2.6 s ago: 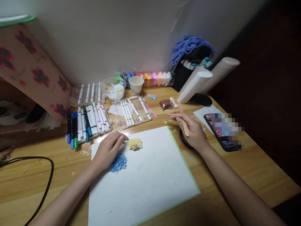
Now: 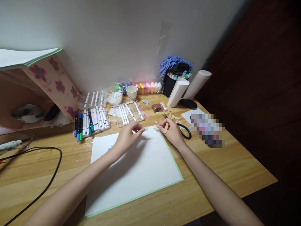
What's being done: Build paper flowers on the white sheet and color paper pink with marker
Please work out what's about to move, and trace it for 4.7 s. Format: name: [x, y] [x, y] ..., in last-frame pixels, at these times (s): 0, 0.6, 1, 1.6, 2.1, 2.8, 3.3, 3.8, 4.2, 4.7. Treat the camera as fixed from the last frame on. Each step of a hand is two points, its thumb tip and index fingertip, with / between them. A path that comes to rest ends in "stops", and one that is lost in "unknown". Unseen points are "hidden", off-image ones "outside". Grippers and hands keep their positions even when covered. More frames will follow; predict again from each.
pointed wooden craft stick: [167, 124] [150, 141] [144, 148] [141, 150] [141, 149] [130, 133] [134, 138] [132, 146] [133, 146] [132, 142]
small yellow paper scrap: [156, 128] [127, 146] [126, 146] [126, 145] [126, 144] hidden hidden hidden hidden hidden
left hand: [144, 129]/[143, 131] [124, 147]/[123, 148] [124, 146]/[124, 148] [123, 144]/[124, 145] [111, 131]/[112, 136] [110, 133]/[111, 139] stops
right hand: [157, 125]/[163, 126] [146, 136]/[147, 139] [140, 144]/[140, 149] [137, 147]/[137, 151] [137, 147]/[137, 151] [121, 127]/[127, 136] [128, 134]/[131, 145] [125, 144]/[131, 154] [125, 144]/[131, 153] [125, 139]/[130, 149]

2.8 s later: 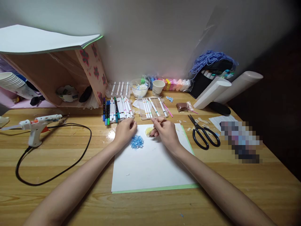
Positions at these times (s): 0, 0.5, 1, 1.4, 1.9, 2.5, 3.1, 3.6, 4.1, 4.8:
pointed wooden craft stick: [158, 126] [164, 132] [161, 139] [160, 139] [160, 135] [166, 128] [188, 123] [200, 120] [225, 117] [223, 121]
left hand: [135, 123]/[134, 128] [134, 123]/[134, 128] [135, 123]/[134, 129] [135, 123]/[134, 129] [135, 123]/[134, 128] [135, 123]/[134, 128] [138, 122]/[136, 127] [138, 122]/[137, 126] [194, 139]/[193, 144] [204, 149]/[206, 149]
right hand: [151, 118]/[153, 128] [159, 126]/[158, 137] [155, 135]/[157, 147] [153, 135]/[156, 145] [153, 130]/[155, 142] [162, 119]/[159, 129] [177, 129]/[178, 130] [187, 123]/[191, 124] [212, 121]/[217, 122] [210, 119]/[220, 123]

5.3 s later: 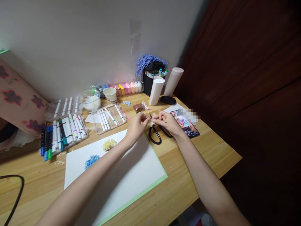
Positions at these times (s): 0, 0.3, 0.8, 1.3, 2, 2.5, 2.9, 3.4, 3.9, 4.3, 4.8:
pointed wooden craft stick: [159, 117] [157, 117] [158, 116] [138, 134] [125, 148] [123, 157] [121, 158] [120, 158] [117, 157] [100, 147] [113, 140]
small yellow paper scrap: [150, 120] [148, 121] [141, 120] [124, 142] [109, 161] [107, 154] [105, 153] [104, 152] [103, 153] hidden hidden
left hand: [149, 118]/[148, 120] [146, 119]/[144, 120] [140, 119]/[138, 122] [122, 143]/[123, 145] [103, 161]/[104, 164] [102, 154]/[103, 156] [102, 153]/[104, 155] [99, 151]/[101, 152] [88, 144]/[91, 149] [88, 146]/[90, 150] [88, 146]/[90, 151]
right hand: [152, 121]/[161, 120] [150, 121]/[158, 121] [147, 121]/[155, 122] [126, 141]/[136, 141] [114, 156]/[122, 157] [120, 151]/[116, 161] [117, 153]/[115, 162] [116, 153]/[115, 161] [113, 151]/[115, 162] [87, 143]/[102, 153] [105, 131]/[114, 144]

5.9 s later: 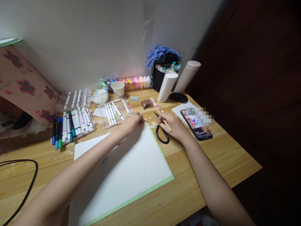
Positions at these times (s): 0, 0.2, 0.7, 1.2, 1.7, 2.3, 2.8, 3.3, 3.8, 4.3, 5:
pointed wooden craft stick: [163, 119] [160, 122] [164, 117] [153, 127] [130, 151] [128, 151] [120, 143] [110, 137] [159, 117] [167, 114] [160, 120]
small yellow paper scrap: [146, 121] [145, 121] [151, 121] [121, 139] [113, 149] [112, 147] [109, 148] hidden hidden hidden hidden
left hand: [141, 123]/[142, 124] [140, 123]/[141, 123] [150, 123]/[148, 122] [119, 138]/[118, 141] [109, 149]/[110, 151] [109, 147]/[110, 148] [94, 139]/[96, 142] [93, 140]/[95, 144] [103, 135]/[105, 138] [142, 124]/[142, 125] [141, 128]/[141, 127]
right hand: [161, 123]/[160, 124] [157, 125]/[156, 126] [155, 120]/[159, 120] [151, 120]/[144, 125] [126, 146]/[126, 152] [122, 149]/[123, 153] [112, 141]/[120, 148] [99, 135]/[109, 142] [156, 115]/[153, 114] [162, 110]/[160, 114] [159, 116]/[157, 119]

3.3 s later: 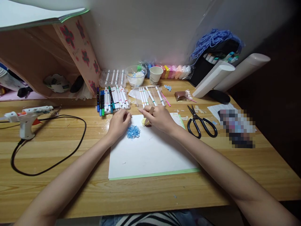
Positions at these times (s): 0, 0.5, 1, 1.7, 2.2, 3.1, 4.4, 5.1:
pointed wooden craft stick: [149, 115] [206, 106] [214, 106] [207, 109] [214, 108] [165, 129] [161, 126] [149, 117]
small yellow paper scrap: hidden hidden [180, 113] [177, 115] [180, 114] [147, 127] [148, 125] hidden
left hand: [129, 114]/[130, 118] [142, 111]/[141, 115] [175, 111]/[175, 113] [173, 115]/[173, 115] [176, 115]/[175, 116] [144, 125]/[143, 126] [135, 110]/[133, 117] [134, 112]/[133, 118]
right hand: [141, 110]/[147, 119] [204, 103]/[197, 103] [210, 100]/[203, 104] [207, 105]/[202, 108] [215, 104]/[210, 107] [162, 130]/[159, 133] [158, 126]/[156, 128] [144, 116]/[145, 120]

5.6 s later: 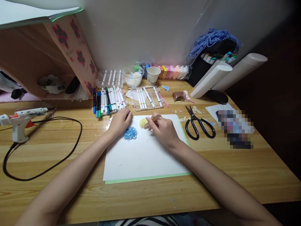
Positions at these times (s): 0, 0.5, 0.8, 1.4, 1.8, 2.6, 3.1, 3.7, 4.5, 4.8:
pointed wooden craft stick: [152, 121] [151, 121] [152, 120] [179, 122] [173, 117] [158, 104] [161, 103] [164, 101] [196, 112] [194, 111]
left hand: [131, 113]/[130, 119] [131, 113]/[130, 119] [132, 113]/[130, 119] [139, 118]/[144, 116] [138, 117]/[145, 116] [136, 115]/[142, 113] [139, 119]/[146, 116] [140, 119]/[146, 115] [136, 114]/[142, 116] [137, 114]/[142, 116]
right hand: [147, 119]/[151, 128] [146, 119]/[149, 126] [146, 119]/[150, 127] [179, 116]/[172, 122] [173, 110]/[167, 117] [156, 99]/[153, 110] [159, 99]/[155, 110] [168, 92]/[161, 102] [185, 120]/[188, 122] [184, 120]/[185, 123]

